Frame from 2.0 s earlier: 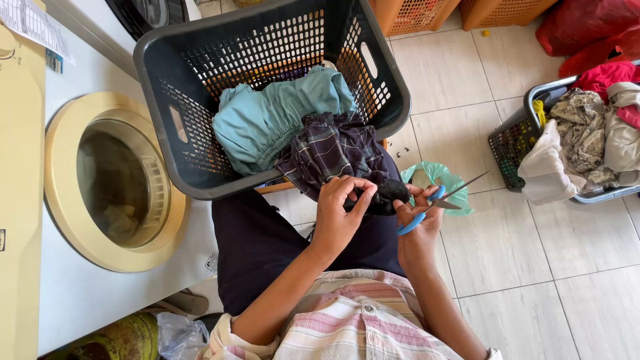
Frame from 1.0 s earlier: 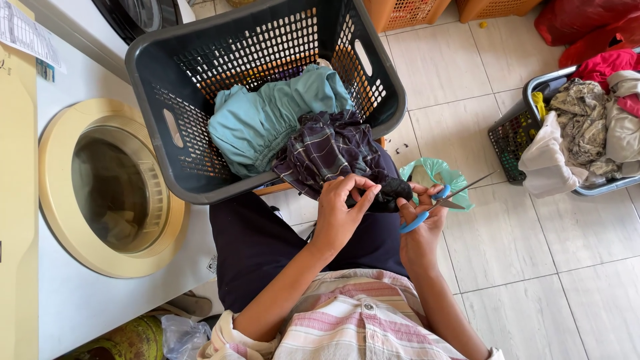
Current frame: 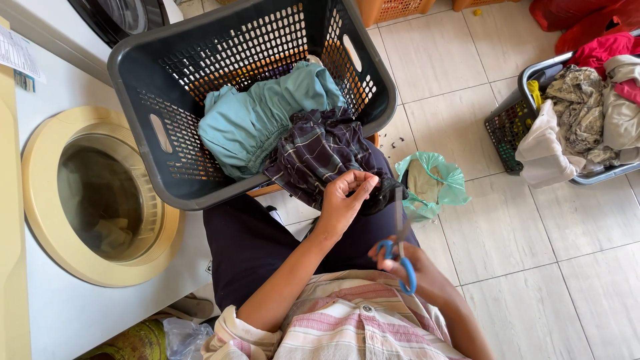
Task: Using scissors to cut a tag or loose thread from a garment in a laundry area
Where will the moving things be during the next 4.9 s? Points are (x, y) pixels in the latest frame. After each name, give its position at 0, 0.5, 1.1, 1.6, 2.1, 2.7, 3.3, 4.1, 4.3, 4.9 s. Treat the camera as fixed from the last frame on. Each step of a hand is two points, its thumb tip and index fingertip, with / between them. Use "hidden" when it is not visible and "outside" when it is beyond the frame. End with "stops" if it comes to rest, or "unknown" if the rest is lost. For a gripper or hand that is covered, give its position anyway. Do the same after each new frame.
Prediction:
blue-handled scissors: (399, 245) (383, 230) (389, 220) (392, 218) (442, 207) (435, 210) (431, 201) (424, 199) (423, 200) (419, 196)
left hand: (374, 183)/(376, 184) (380, 187)/(380, 185) (387, 194)/(387, 192) (386, 193)/(386, 193) (402, 166)/(393, 173) (382, 210)/(381, 204) (372, 209)/(371, 208) (366, 198)/(364, 190) (354, 190)/(360, 184) (355, 197)/(361, 188)
right hand: (381, 265)/(375, 263) (369, 239)/(365, 257) (373, 224)/(375, 253) (376, 226)/(381, 256) (434, 205)/(410, 224) (400, 213)/(407, 207) (396, 207)/(417, 197) (388, 213)/(409, 194) (386, 218)/(407, 195) (382, 206)/(401, 191)

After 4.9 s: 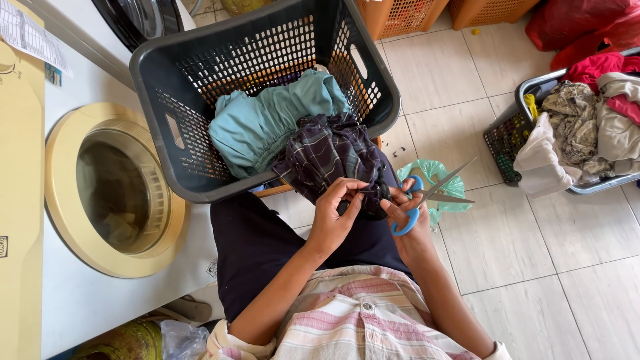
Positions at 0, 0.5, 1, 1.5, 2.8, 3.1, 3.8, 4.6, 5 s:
blue-handled scissors: (424, 195) (403, 212) (392, 220) (401, 189) (399, 184) (396, 183) (401, 183) stops
left hand: (363, 193)/(369, 184) (355, 186)/(353, 184) (344, 185)/(349, 182) (348, 194)/(353, 191) (347, 185)/(350, 187) (350, 182)/(350, 182) (351, 186)/(354, 185) (350, 185)/(350, 185) (358, 184)/(355, 185)
right hand: (388, 204)/(406, 191) (368, 224)/(383, 207) (364, 234)/(383, 216) (371, 193)/(394, 187) (368, 187)/(388, 183) (365, 191)/(387, 183) (369, 188)/(388, 181) stops

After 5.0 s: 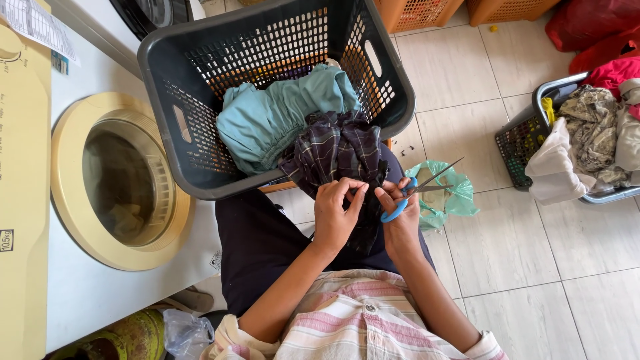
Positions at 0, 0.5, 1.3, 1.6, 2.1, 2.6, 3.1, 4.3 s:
right hand: (380, 191)/(402, 186) (382, 191)/(405, 187) (385, 188)/(408, 186) (381, 191)/(406, 187) (385, 189)/(411, 186) (388, 188)/(414, 186) stops

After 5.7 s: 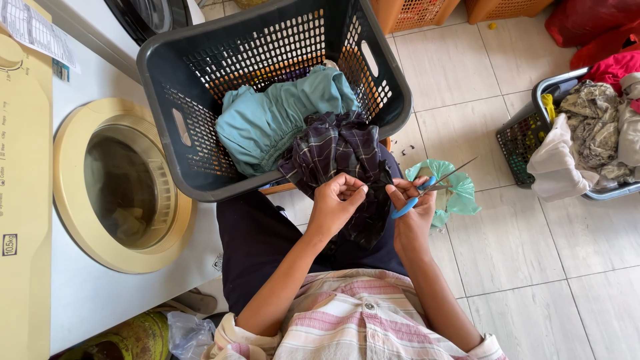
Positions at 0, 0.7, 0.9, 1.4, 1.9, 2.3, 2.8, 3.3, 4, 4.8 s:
blue-handled scissors: (424, 191) (421, 190) (422, 188) (401, 233) (384, 223) (378, 216) (377, 210) (376, 209) (381, 207) (451, 203)
left hand: (364, 193)/(364, 190) (359, 196)/(360, 194) (359, 192)/(361, 189) (358, 183)/(360, 182) (363, 187)/(363, 186) (363, 190)/(365, 188) (363, 191)/(365, 189) (361, 189)/(364, 188) (368, 191)/(370, 190) (399, 142)/(405, 132)
right hand: (391, 186)/(420, 184) (388, 187)/(417, 185) (390, 187)/(416, 179) (384, 256)/(388, 256) (371, 238)/(380, 256) (367, 227)/(375, 247) (364, 220)/(377, 244) (363, 217)/(381, 242) (372, 214)/(378, 239) (432, 204)/(422, 210)

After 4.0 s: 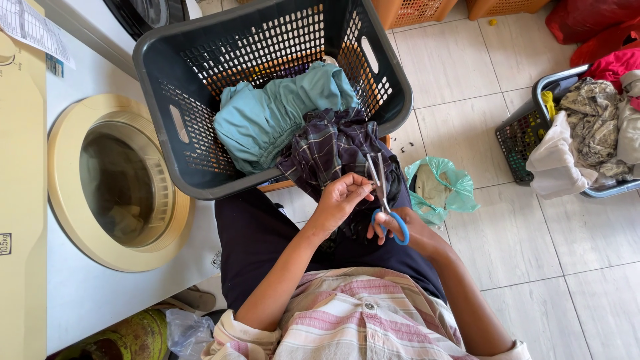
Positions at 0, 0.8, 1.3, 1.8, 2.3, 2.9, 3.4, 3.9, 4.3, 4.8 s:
blue-handled scissors: (384, 206) (455, 201) (458, 187) (468, 137) (485, 87) (414, 130) (407, 129) (419, 132) (415, 129) (420, 129)
dark plaid garment: (336, 159) (339, 157) (339, 157) (339, 157) (344, 150) (345, 139) (346, 131) stops
left hand: (371, 189)/(373, 189) (402, 139)/(408, 129) (406, 169)/(405, 168) (421, 152)/(409, 152) (392, 188)/(383, 181) (383, 184)/(375, 181) stops
right hand: (375, 213)/(381, 238) (435, 202)/(425, 208) (421, 179)/(437, 173) (436, 136)/(463, 141) (461, 83)/(482, 90) (397, 128)/(414, 132) (393, 130)/(408, 136) (407, 136)/(421, 138) (405, 123)/(408, 135) (414, 118)/(411, 130)

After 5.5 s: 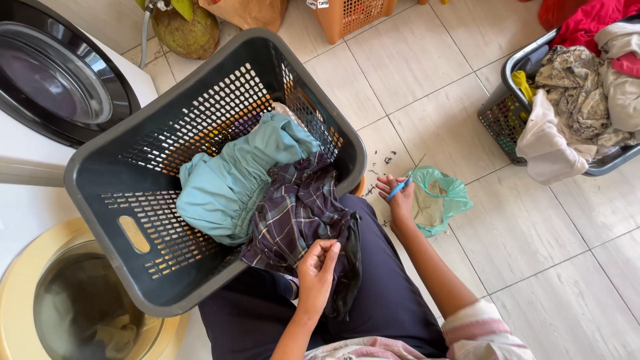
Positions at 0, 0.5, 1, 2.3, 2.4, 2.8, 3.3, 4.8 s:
blue-handled scissors: (405, 183) (382, 252) (392, 271) (372, 311) (373, 312) (380, 304) (379, 305) (359, 343)
dark plaid garment: (301, 220) (299, 238) (293, 274) (281, 297) (281, 298) (283, 295) (281, 301) (289, 282)
left hand: (338, 248)/(343, 247) (340, 250)/(342, 249) (324, 295)/(329, 291) (318, 320)/(315, 327) (318, 321)/(315, 329) (317, 318)/(319, 318) (330, 322)/(320, 321) (328, 298)/(333, 288)
right hand: (392, 177)/(397, 182) (352, 255)/(377, 244) (355, 288)/(379, 272) (341, 313)/(372, 304) (343, 312)/(373, 304) (347, 307)/(376, 298) (347, 307)/(376, 298) outside

